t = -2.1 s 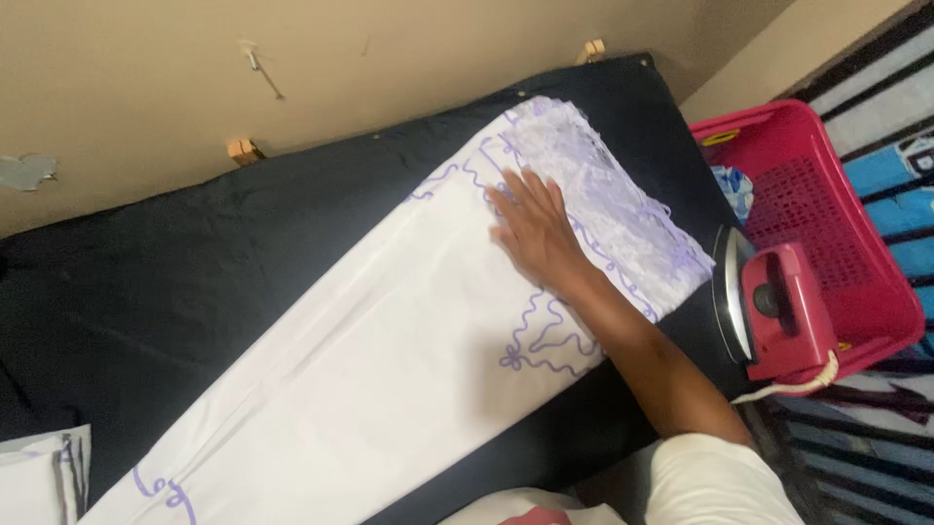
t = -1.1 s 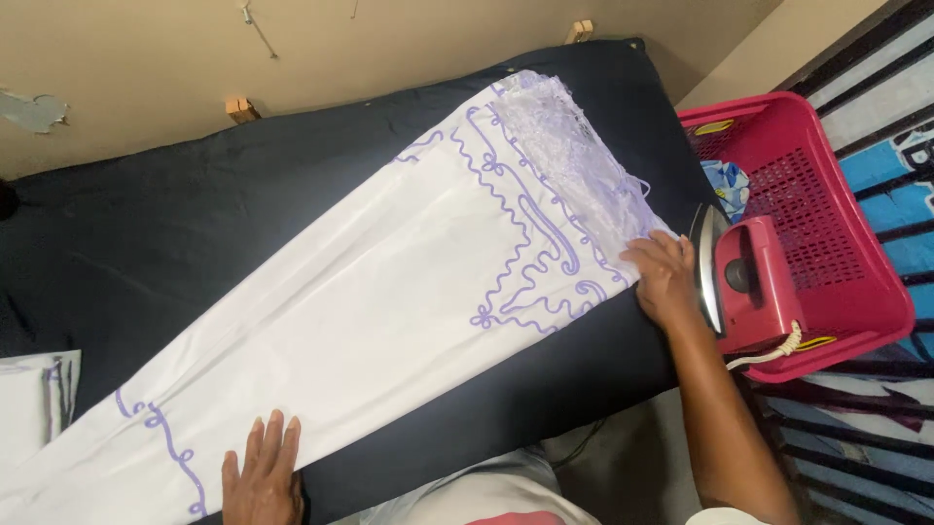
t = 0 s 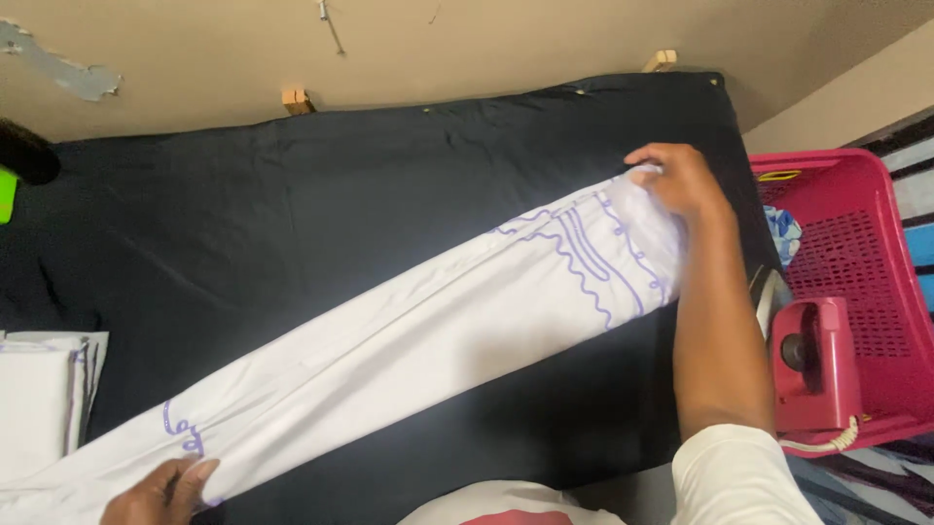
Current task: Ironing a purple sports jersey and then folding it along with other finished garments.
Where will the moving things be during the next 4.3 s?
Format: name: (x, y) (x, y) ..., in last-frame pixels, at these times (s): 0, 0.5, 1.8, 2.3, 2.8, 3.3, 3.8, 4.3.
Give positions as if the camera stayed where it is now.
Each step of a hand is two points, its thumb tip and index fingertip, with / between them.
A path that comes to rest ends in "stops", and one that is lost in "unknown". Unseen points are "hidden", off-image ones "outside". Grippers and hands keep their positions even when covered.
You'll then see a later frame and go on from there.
white garment with purple embroidery: (401, 346) (381, 357) (317, 365) (321, 356) (374, 315) (484, 267) (500, 276) (482, 281)
left hand: (210, 465)/(197, 474) (211, 441)/(180, 446) outside outside unknown
right hand: (634, 182)/(629, 164) (629, 177)/(636, 150) (378, 350)/(373, 305) (256, 421)/(272, 340) (296, 348)/(303, 297) (390, 302)/(367, 288) (412, 371)/(401, 328) (604, 244)/(598, 226)

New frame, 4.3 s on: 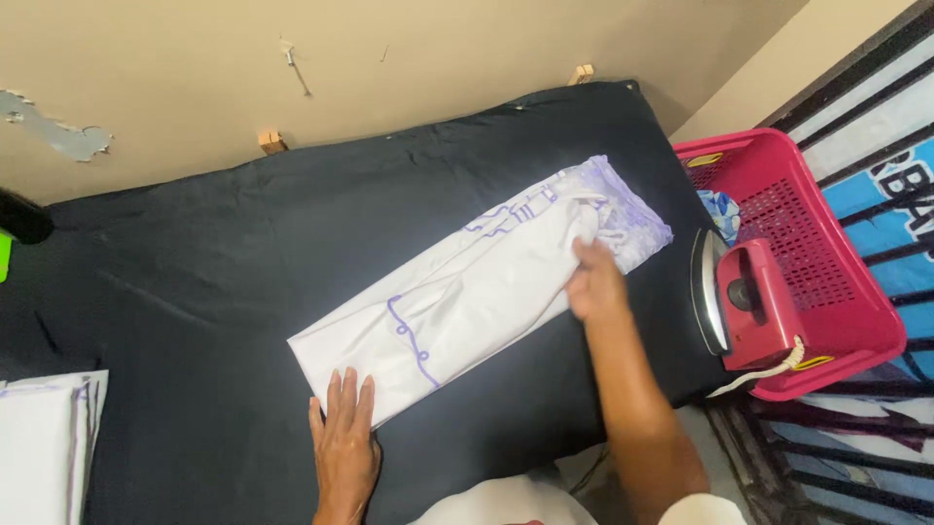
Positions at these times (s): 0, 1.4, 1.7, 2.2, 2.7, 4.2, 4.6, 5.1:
white garment with purple embroidery: (467, 292) (481, 300) (489, 296) (480, 300) (479, 298) (500, 308) (487, 311) (477, 310)
left hand: (354, 430)/(367, 381) (328, 365)/(272, 352) (343, 389)/(278, 378) (347, 404)/(317, 363) (350, 401)/(326, 355) (507, 317)/(496, 271) (495, 363)/(479, 318) (499, 363)/(480, 312)
right hand: (575, 243)/(568, 228) (609, 214)/(614, 202) (598, 231)/(602, 194) (524, 249)/(528, 216) (459, 300)/(458, 264) (478, 310)/(426, 300) (534, 390)/(506, 378) (562, 281)/(570, 273)

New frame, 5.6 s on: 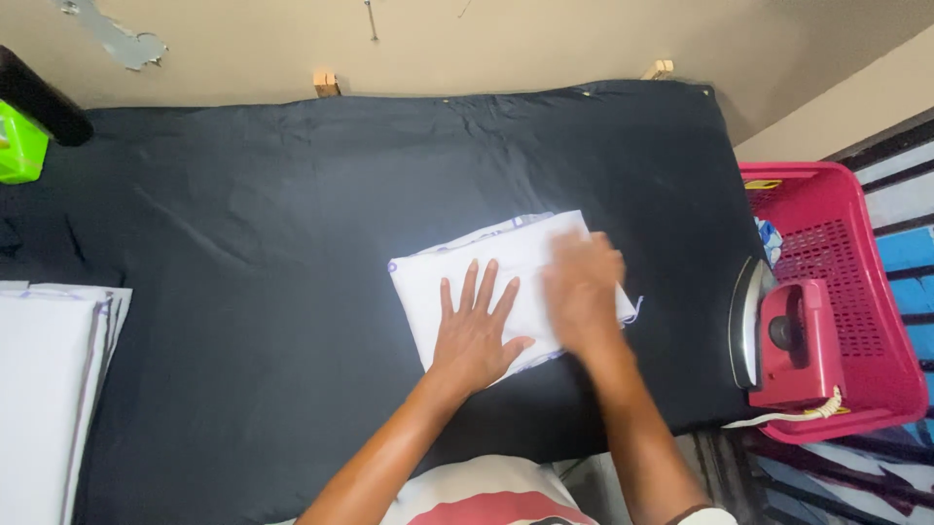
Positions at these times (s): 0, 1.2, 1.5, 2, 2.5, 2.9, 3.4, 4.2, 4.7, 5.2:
white garment with purple embroidery: (508, 295) (494, 296) (439, 321) (266, 341) outside outside outside (0, 408) stops
left hand: (527, 343)/(511, 282) (425, 332)/(386, 305) (354, 376)/(360, 342) (118, 473)/(139, 432) outside outside outside outside outside (412, 335)/(405, 341)
right hand: (551, 268)/(558, 241) (566, 280)/(560, 277) (509, 301)/(498, 293) (306, 293)/(295, 275) outside outside outside outside (318, 260)/(333, 264) (571, 368)/(558, 369)

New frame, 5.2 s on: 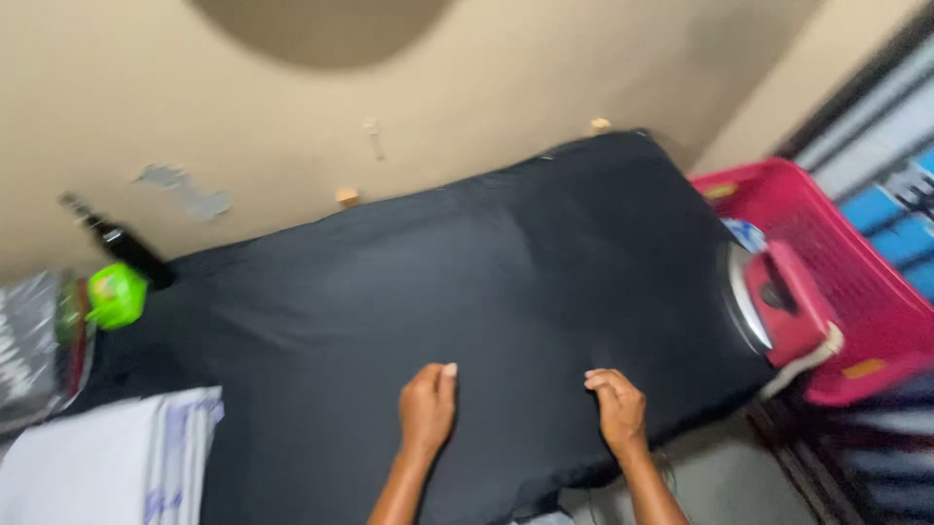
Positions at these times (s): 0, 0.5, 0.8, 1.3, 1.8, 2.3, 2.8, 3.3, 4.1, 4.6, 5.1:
purple sports jersey: hidden hidden hidden (732, 361) (732, 361) (721, 363) (728, 344) (859, 308) (790, 205) (710, 200) (645, 249)
left hand: (445, 366)/(441, 376) (529, 358)/(516, 367) (581, 327)/(565, 333) (669, 286)/(651, 288) (660, 276)/(641, 281) (666, 276)/(654, 278) (673, 270)/(657, 274) (654, 266)/(643, 265) (708, 191)/(698, 188) (631, 45)/(614, 89) unknown
right hand: (600, 377)/(589, 382) (627, 416)/(615, 411) (681, 426)/(670, 423) (851, 426)/(842, 416) (718, 421)/(710, 415) (671, 372)/(670, 356) (722, 361)/(723, 356) (875, 297)/(877, 293) outside (897, 215)/outside outside

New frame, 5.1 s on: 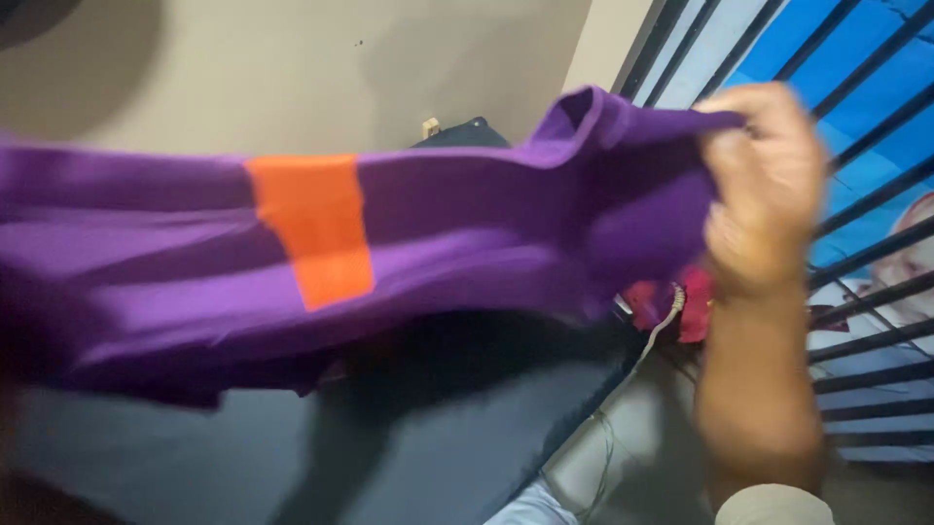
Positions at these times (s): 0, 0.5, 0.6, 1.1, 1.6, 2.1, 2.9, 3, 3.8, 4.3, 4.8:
purple sports jersey: (365, 255) (357, 343) (380, 335) (430, 316) (432, 328) (421, 367) (381, 198) (394, 263) (406, 316) stops
pink clothes iron: (649, 303) (649, 303) (649, 303) (649, 303) (649, 303) (649, 303) (649, 303) (649, 303) (649, 303) (628, 253) (472, 309)
right hand: (719, 129)/(709, 127) (539, 140)/(541, 126) (507, 141)/(513, 126) (561, 376)/(586, 360) (554, 452)/(550, 442) (707, 384)/(700, 347) (782, 122)/(763, 119) (686, 256)/(704, 229) (601, 320)/(606, 307) (626, 245)/(636, 208) (471, 308)/(473, 257)

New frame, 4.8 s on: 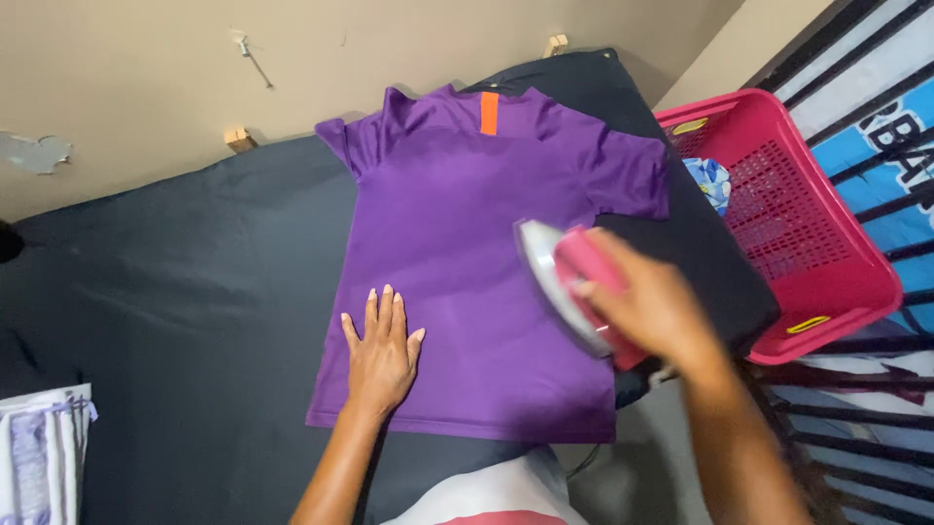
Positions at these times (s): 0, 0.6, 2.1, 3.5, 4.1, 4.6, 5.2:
pink clothes iron: (581, 292) (479, 310) (366, 363) (512, 361) (653, 314) (505, 299) (578, 198)
left hand: (420, 330)/(393, 297) (377, 349)/(343, 319) (313, 408)/(288, 381) (415, 341)/(388, 307) (402, 346)/(365, 315) (416, 293)/(391, 262) (415, 298)/(383, 267)
right hand: (577, 288)/(590, 233) (480, 306)/(481, 252) (371, 362)/(350, 309) (507, 377)/(502, 319) (641, 298)/(665, 251) (496, 300)/(492, 246) (568, 182)/(590, 136)

